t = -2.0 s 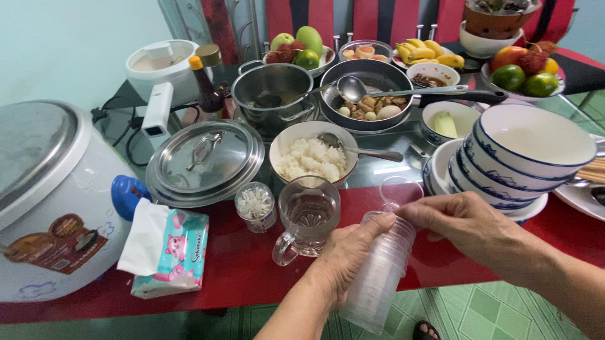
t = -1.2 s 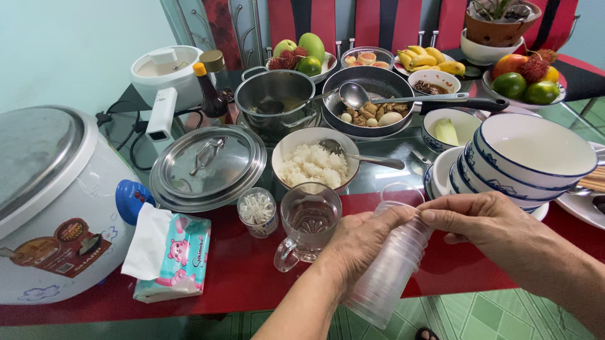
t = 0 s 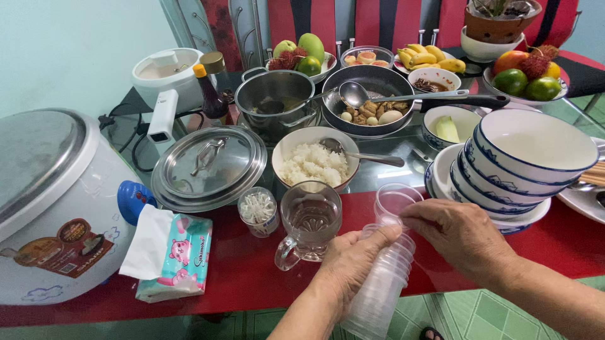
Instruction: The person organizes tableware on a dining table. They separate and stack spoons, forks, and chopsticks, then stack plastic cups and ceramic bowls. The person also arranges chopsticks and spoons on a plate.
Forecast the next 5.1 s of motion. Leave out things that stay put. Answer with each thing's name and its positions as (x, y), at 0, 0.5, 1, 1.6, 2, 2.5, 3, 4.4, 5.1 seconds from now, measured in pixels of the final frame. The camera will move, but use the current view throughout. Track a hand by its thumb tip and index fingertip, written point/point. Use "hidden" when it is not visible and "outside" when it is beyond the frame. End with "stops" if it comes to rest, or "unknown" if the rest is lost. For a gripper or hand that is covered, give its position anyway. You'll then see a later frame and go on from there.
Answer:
stack of clear plastic cups: (378, 283) (380, 278) (389, 281) (386, 287) (392, 286) (402, 287) (401, 304) (388, 307) (396, 304)
clear plastic cup: hidden hidden hidden (423, 189) (395, 195) hidden hidden hidden hidden
left hand: (396, 228)/(394, 245) (396, 213)/(402, 232) (407, 216)/(416, 238) (405, 222)/(407, 246) (393, 220)/(402, 240) (395, 214)/(408, 230) (393, 235)/(407, 253) (375, 232)/(388, 252) (376, 225)/(405, 247)
right hand: (406, 225)/(401, 212) (410, 209)/(406, 200) (424, 226)/(423, 235) (449, 173)/(440, 173) (408, 213)/(398, 200) (420, 216)/(416, 232) (434, 186)/(423, 183) (419, 195)/(414, 185) (405, 250)/(402, 265)

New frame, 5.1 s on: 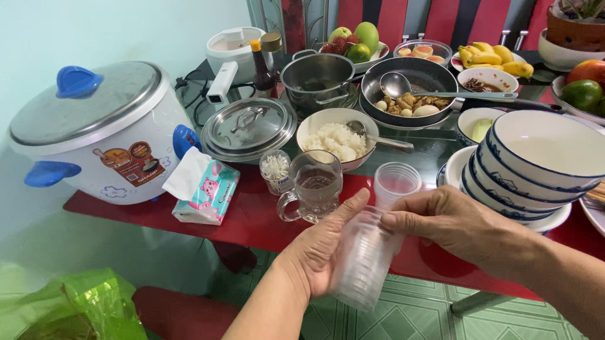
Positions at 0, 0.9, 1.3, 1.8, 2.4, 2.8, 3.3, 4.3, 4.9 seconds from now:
stack of clear plastic cups: (365, 260) (363, 251) (365, 246) (364, 248) (363, 245) (364, 239) (364, 238) (354, 229) (361, 237)
left hand: (362, 188)/(389, 217) (360, 196)/(384, 227) (362, 192)/(386, 224) (363, 192)/(386, 220) (356, 189)/(381, 223) (355, 182)/(384, 212) (365, 186)/(385, 208) (341, 181)/(363, 203) (359, 196)/(374, 213)
right hand: (384, 217)/(383, 234) (409, 182)/(406, 175) (401, 182)/(399, 173) (417, 172)/(409, 186) (405, 193)/(397, 183) (390, 194)/(386, 198) (385, 188)/(392, 218) (392, 187)/(388, 177) (388, 212)/(378, 223)

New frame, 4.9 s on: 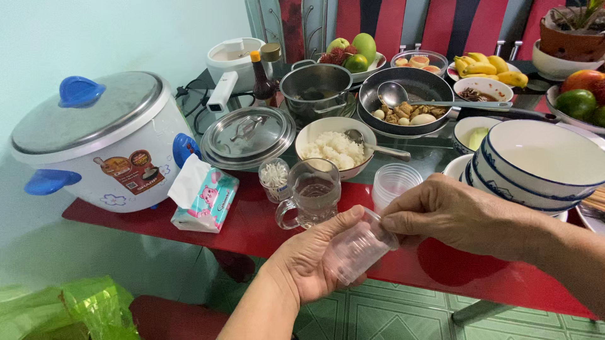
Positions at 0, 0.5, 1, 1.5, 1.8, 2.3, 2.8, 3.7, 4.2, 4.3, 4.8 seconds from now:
stack of clear plastic cups: (357, 247) (357, 249) (353, 244) (360, 231) (356, 225) (411, 145) hidden hidden hidden hidden hidden
stack of clear plastic cups: (395, 187) (395, 187) (395, 187) (395, 187) (395, 187) (395, 187) (392, 196) (409, 108) (399, 127) (397, 125) (402, 133)
clear plastic cup: hidden (385, 202) (399, 172) hidden hidden hidden hidden hidden hidden hidden hidden
left hand: (355, 206)/(370, 223) (352, 212)/(361, 218) (341, 214)/(354, 227) (343, 204)/(357, 218) (345, 196)/(362, 211) (335, 188)/(361, 209) (342, 197)/(365, 219) (380, 83)/(399, 127) (378, 92)/(396, 127) (375, 94)/(387, 129) (433, 123)/(443, 126)
right hand: (384, 223)/(374, 233) (404, 197)/(409, 194) (407, 191)/(406, 179) (400, 198)/(395, 186) (403, 194)/(400, 187) (415, 170)/(414, 161) (391, 217)/(394, 209) (404, 141)/(412, 143) (398, 158)/(398, 149) (399, 157)/(396, 145) (515, 121)/(513, 113)

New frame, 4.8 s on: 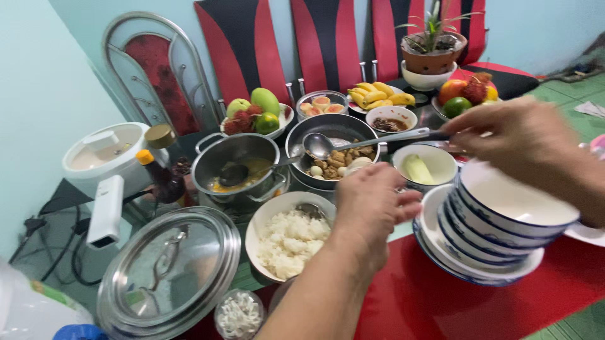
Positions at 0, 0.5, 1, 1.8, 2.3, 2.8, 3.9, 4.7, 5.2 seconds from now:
stack of clear plastic cups: (361, 182) (374, 191) stops
white bowl with blue rim: (515, 196) (520, 191) (570, 172) (447, 331) (442, 313) (454, 312) (454, 312) (454, 312) hidden
white bowl with blue rim: (499, 232) (499, 232) (499, 232) (499, 232) (499, 232) (514, 200) (415, 283) (404, 281) (404, 281)
white bowl with blue rim: (488, 246) (488, 246) (488, 246) (488, 246) (488, 246) (488, 246) (488, 246) (509, 200) (501, 201)
left hand: (398, 172)/(399, 165) (475, 202)/(458, 187) (487, 191)/(462, 179) outside/(355, 316) (375, 304)/(353, 290) (481, 195)/(454, 200) (394, 316)/(378, 279) (480, 204)/(440, 198) (447, 237)/(412, 212)
right hand: (458, 140)/(449, 131) (530, 184)/(525, 184) (534, 153)/(505, 153) (430, 287)/(418, 286) (426, 275)/(416, 276) (555, 199)/(533, 213) (441, 272)/(423, 247) (521, 194)/(515, 199) (511, 192)/(486, 182)

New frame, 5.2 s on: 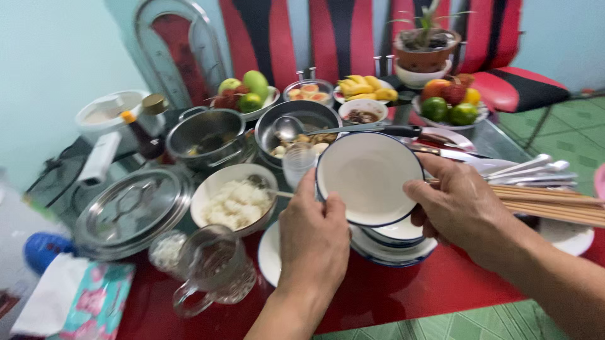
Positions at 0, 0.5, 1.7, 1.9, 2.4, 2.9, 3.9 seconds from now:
white bowl with blue rim: (370, 179) (295, 250) (301, 229) (301, 229) (301, 229) hidden hidden
white bowl with blue rim: (397, 230) (397, 230) (406, 196) (386, 172) (307, 233) (314, 262) (314, 262)
white bowl with blue rim: (408, 241) (408, 241) (408, 241) (408, 241) (408, 241) (408, 241) (326, 192)
left hand: (330, 204)/(320, 184) (282, 261)/(261, 235) (374, 206)/(372, 195) (350, 190)/(351, 179) (279, 248)/(279, 231) (280, 227)/(251, 210) (279, 163)/(274, 178)
right hand: (404, 181)/(396, 173) (338, 237)/(340, 222) (434, 200)/(426, 183) (420, 174)/(419, 150) (343, 227)/(343, 198) (373, 196)/(373, 189) (353, 176)/(366, 196)

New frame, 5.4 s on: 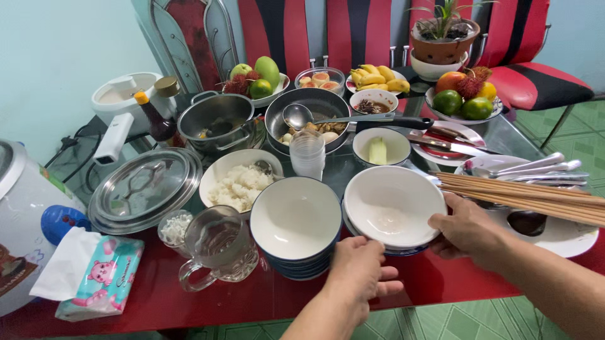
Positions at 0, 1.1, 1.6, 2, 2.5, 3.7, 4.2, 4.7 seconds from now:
plain white bowl: (394, 207) (486, 272) (486, 271) (486, 268) (481, 266) (448, 272) (417, 265) (410, 264)
blue floral bowl: (395, 247) (385, 213) (386, 210) (386, 210) (386, 210) (425, 212) (410, 222) (411, 219)
left hand: (380, 244)/(376, 243) (373, 240)/(361, 241) (438, 263)/(431, 260) (441, 277)/(429, 256) (423, 251)/(419, 262) (400, 239)/(398, 229) (388, 244)/(375, 227) (383, 222)/(354, 234)
right hand: (430, 218)/(428, 206) (541, 284)/(526, 254) (523, 282)/(510, 256) (522, 280)/(519, 298) (514, 288)/(511, 300) (465, 259)/(452, 270) (454, 253)/(438, 240) (475, 222)/(459, 232)

